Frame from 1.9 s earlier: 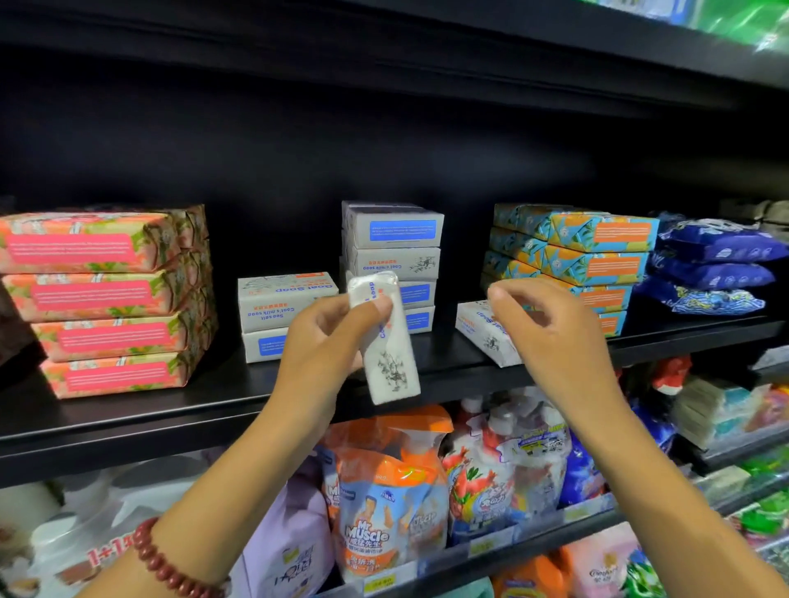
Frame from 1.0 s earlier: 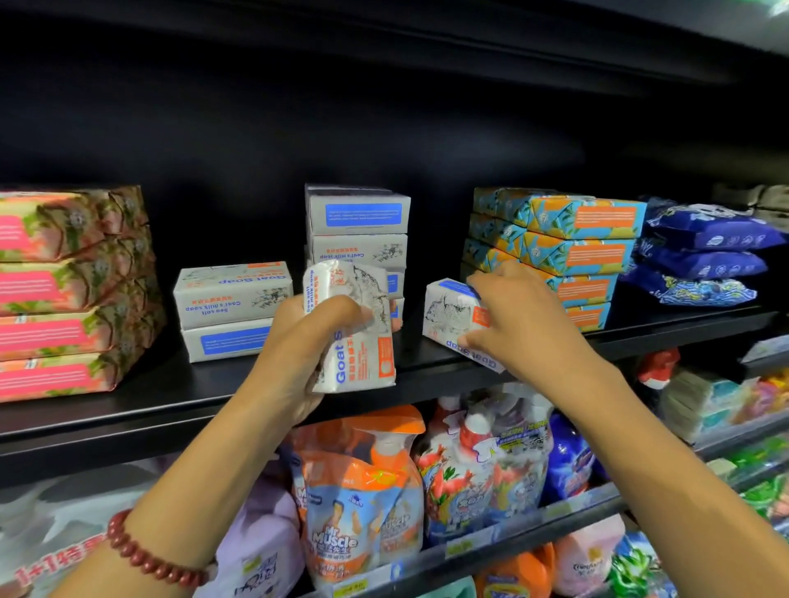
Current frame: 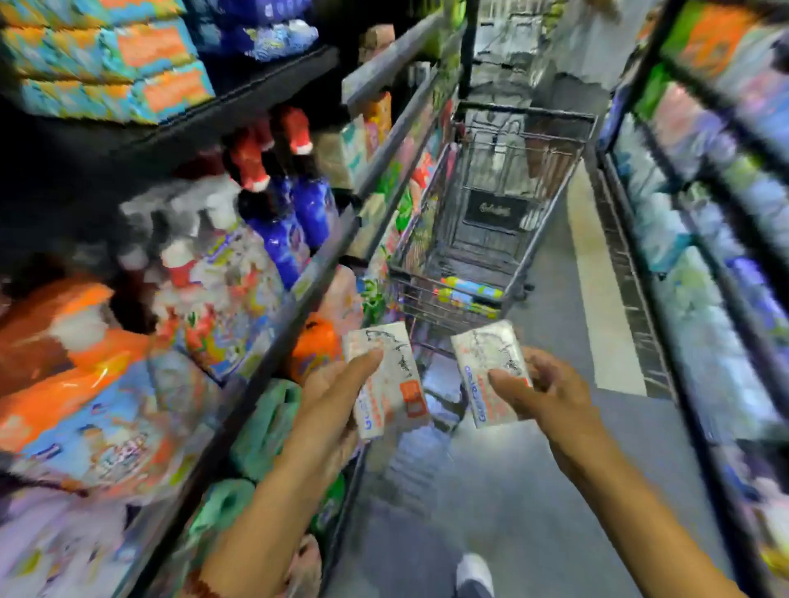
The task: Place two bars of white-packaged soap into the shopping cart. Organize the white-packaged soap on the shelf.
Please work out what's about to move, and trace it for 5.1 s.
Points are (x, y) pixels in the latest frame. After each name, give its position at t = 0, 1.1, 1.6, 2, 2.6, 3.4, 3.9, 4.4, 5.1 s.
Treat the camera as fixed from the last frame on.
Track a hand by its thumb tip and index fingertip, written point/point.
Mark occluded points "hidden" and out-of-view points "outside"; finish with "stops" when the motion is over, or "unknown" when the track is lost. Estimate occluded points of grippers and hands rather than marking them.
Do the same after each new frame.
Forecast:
white Goat Soap box: (386, 379) (655, 330) (623, 221) (584, 194) (499, 215) (486, 282) stops
white Goat Soap box: (493, 374) (748, 375) (690, 227) (627, 178) (507, 194) (490, 270) (490, 260) stops
left hand: (379, 356)/(397, 360) (661, 325)/(651, 324) (626, 221)/(618, 224) (581, 197)/(578, 196) (497, 217)/(493, 217) (483, 284)/(480, 292) (496, 238)/(488, 247) (559, 222)/(542, 230) (686, 255)/(692, 275)
right hand: (487, 378)/(490, 360) (750, 363)/(745, 359) (690, 224)/(688, 220) (628, 176)/(619, 176) (508, 195)/(506, 191) (490, 270)/(492, 269) (500, 228)/(492, 232) (558, 209)/(546, 205) (634, 241)/(620, 252)

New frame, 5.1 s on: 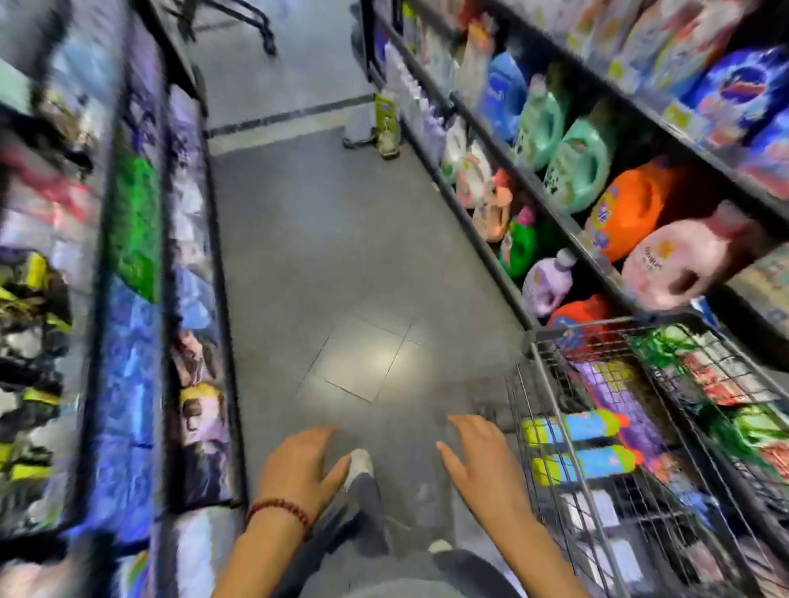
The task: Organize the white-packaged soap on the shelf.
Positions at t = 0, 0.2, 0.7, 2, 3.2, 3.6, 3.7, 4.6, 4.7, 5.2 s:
left hand: (349, 442)/(338, 409) (310, 382)/(301, 353) (359, 247)/(360, 229) outside outside outside outside outside outside outside
right hand: (433, 431)/(442, 404) (389, 377)/(397, 357) (411, 292)/(423, 281) outside outside outside outside outside outside outside

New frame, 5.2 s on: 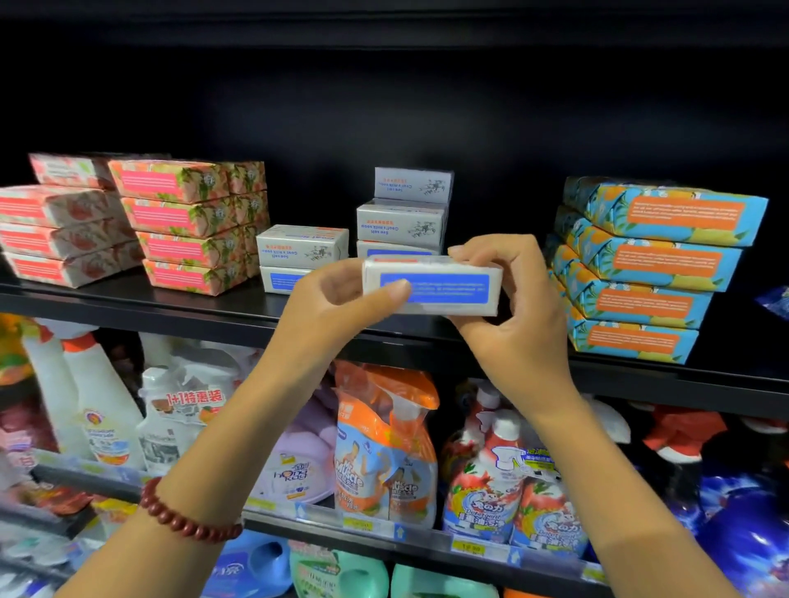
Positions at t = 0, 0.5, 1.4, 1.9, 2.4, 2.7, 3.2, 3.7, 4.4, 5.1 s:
white Goat Soap box: (432, 285) (303, 216) (299, 218) stops
white Goat Soap box: (401, 223) (401, 223) (401, 223) (401, 223) (401, 223) (401, 223) (373, 237) (337, 247) (329, 251) (314, 257)
left hand: (401, 288)/(409, 274) (299, 220)/(294, 205) (289, 216)/(292, 211) (297, 228)/(294, 209) (297, 240)/(268, 205) (356, 304)/(347, 303) (305, 224)/(334, 260) (327, 256)/(331, 235) (333, 297)/(319, 219) (308, 278)/(299, 228)
right hand: (434, 299)/(463, 262) (359, 339)/(373, 303) (358, 360)/(366, 330) (356, 353)/(365, 327) (360, 320)/(373, 288) (402, 259)/(418, 202) (401, 255)/(409, 229) (354, 268)/(394, 201) (346, 290)/(392, 216) (353, 286)/(356, 248)

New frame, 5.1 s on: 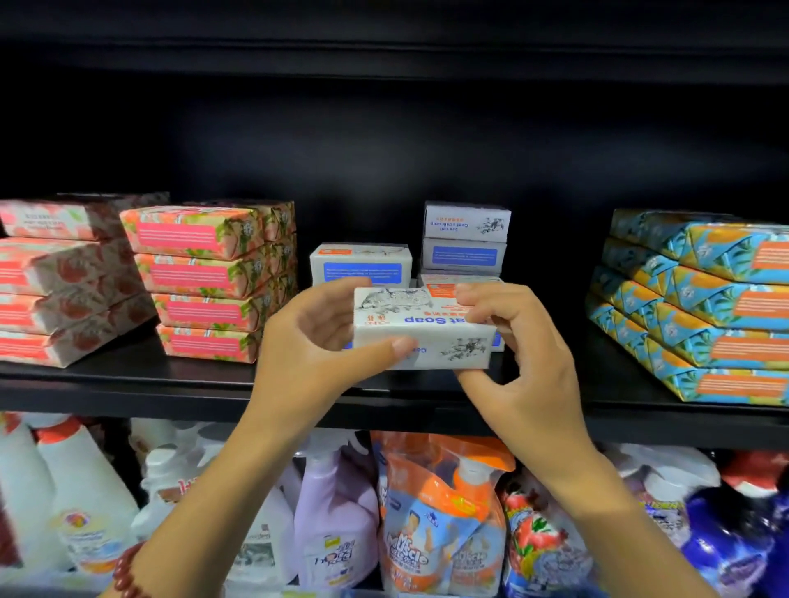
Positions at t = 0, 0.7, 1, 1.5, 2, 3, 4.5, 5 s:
white Goat Soap box: (423, 328) (371, 234) (366, 233) (373, 230) stops
white Goat Soap box: (459, 280) (459, 280) (459, 280) (467, 303) (514, 324) (522, 338) (377, 369) (376, 362)
left hand: (413, 354)/(382, 288) (364, 227)/(352, 231) (347, 248)/(338, 224) (432, 372)/(420, 376) (451, 276)/(471, 317) (472, 373)/(442, 295) (360, 387)/(337, 346) (349, 383)/(349, 351)
right hand: (450, 353)/(463, 312) (435, 426)/(437, 388) (437, 421)/(437, 386) (473, 333)/(472, 279) (518, 328)/(520, 297) (502, 354)/(522, 306) (437, 429)/(446, 387) (437, 429)/(449, 389)

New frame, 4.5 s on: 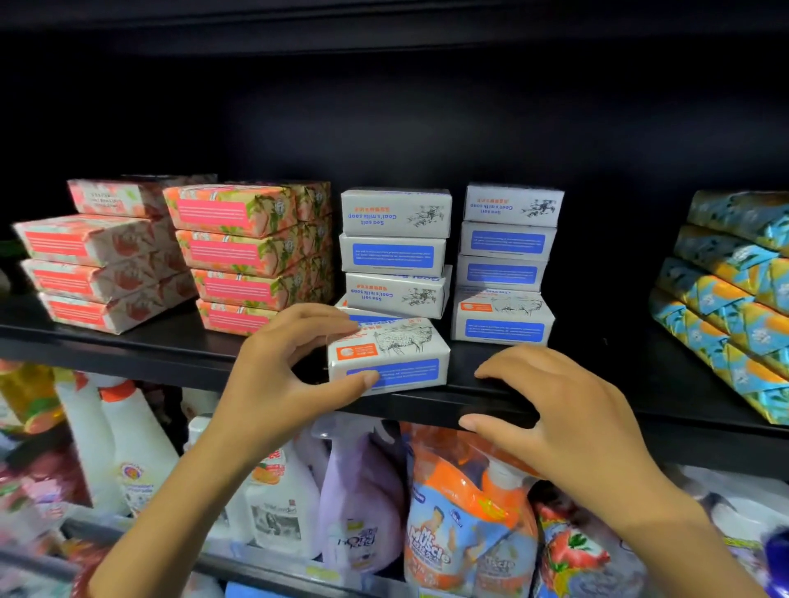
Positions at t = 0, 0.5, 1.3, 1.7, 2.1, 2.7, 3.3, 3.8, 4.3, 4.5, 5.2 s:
white Goat Soap box: (388, 355) (392, 348) (400, 325) (371, 320) stops
white Goat Soap box: (503, 317) (503, 317) (503, 317) (502, 321) (521, 344) (523, 325) (525, 330) (541, 359) (535, 351) (510, 352) (408, 290)
left hand: (381, 375)/(361, 330) (372, 370)/(374, 336) (392, 339)/(386, 308) (478, 390)/(459, 385) (482, 387)/(463, 380) (491, 344)/(479, 316) (493, 365)/(467, 278) (503, 388)/(493, 279) (488, 397)/(462, 300) (459, 397)/(445, 308) (383, 310)/(358, 251)
right hand: (462, 427)/(476, 382) (462, 427)/(479, 385) (483, 385)/(485, 344) (508, 342)/(500, 299) (500, 366)/(522, 293) (505, 357)/(538, 251) (518, 353)/(540, 296) (534, 375)/(531, 316) (530, 363)/(549, 329) (508, 373)/(522, 333) (488, 427)/(482, 375)

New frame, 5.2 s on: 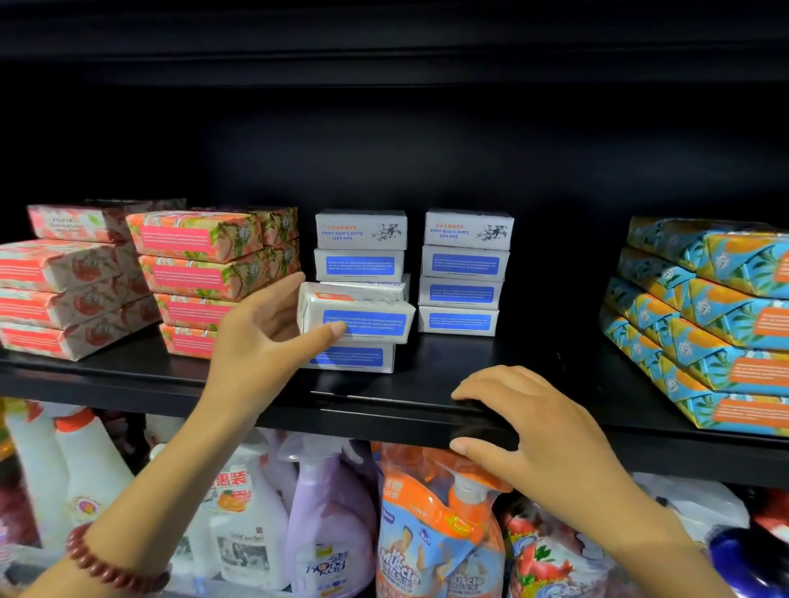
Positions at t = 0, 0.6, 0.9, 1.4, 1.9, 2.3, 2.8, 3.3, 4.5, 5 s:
white Goat Soap box: (356, 313) (337, 310) stops
white Goat Soap box: (469, 229) (469, 229) (469, 229) (461, 234) (476, 307) (479, 354) (470, 370) (469, 368) (367, 269) (365, 277)
left hand: (343, 331)/(319, 274) (354, 329)/(350, 306) (449, 395)/(436, 388) (453, 402)/(440, 392) (425, 291)/(444, 329) (461, 383)/(448, 334) (464, 414)/(442, 316) (463, 392)/(448, 310) (372, 296)/(336, 241) (352, 285)/(334, 244)
right hand: (445, 441)/(440, 391) (451, 405)/(449, 360) (468, 269)/(495, 232) (493, 252)/(498, 233) (504, 314)/(505, 285) (482, 371)/(516, 270) (499, 372)/(499, 341) (484, 401)/(487, 306) (440, 433)/(435, 383) (443, 430)/(437, 390)

